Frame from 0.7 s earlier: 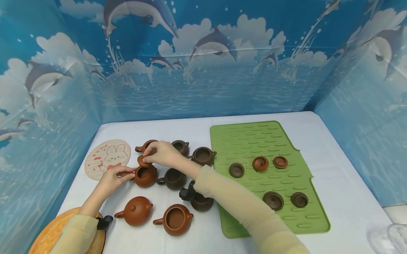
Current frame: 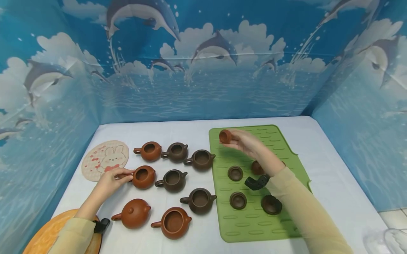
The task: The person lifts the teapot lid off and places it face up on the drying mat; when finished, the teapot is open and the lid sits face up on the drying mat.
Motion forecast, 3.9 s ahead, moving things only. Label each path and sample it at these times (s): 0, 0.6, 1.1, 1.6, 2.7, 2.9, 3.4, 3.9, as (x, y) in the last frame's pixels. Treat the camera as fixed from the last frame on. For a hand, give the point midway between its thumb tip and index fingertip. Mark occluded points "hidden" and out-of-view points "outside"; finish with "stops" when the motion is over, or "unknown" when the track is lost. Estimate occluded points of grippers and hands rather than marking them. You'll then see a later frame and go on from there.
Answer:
small red clay teapot lid: (225, 137) (232, 151) stops
left hand: (140, 175) (140, 175) (140, 174) (131, 173) (129, 212) stops
right hand: (231, 133) (237, 146) (237, 148) (243, 143) (143, 197) (134, 211) (135, 213) (138, 213)

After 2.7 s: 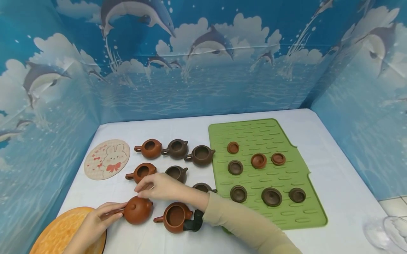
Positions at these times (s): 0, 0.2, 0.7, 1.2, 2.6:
red clay teapot lid: (135, 207) (135, 207) (134, 208) (134, 208) (259, 134)
right hand: (144, 193) (136, 207) (137, 209) (139, 209) (269, 126)

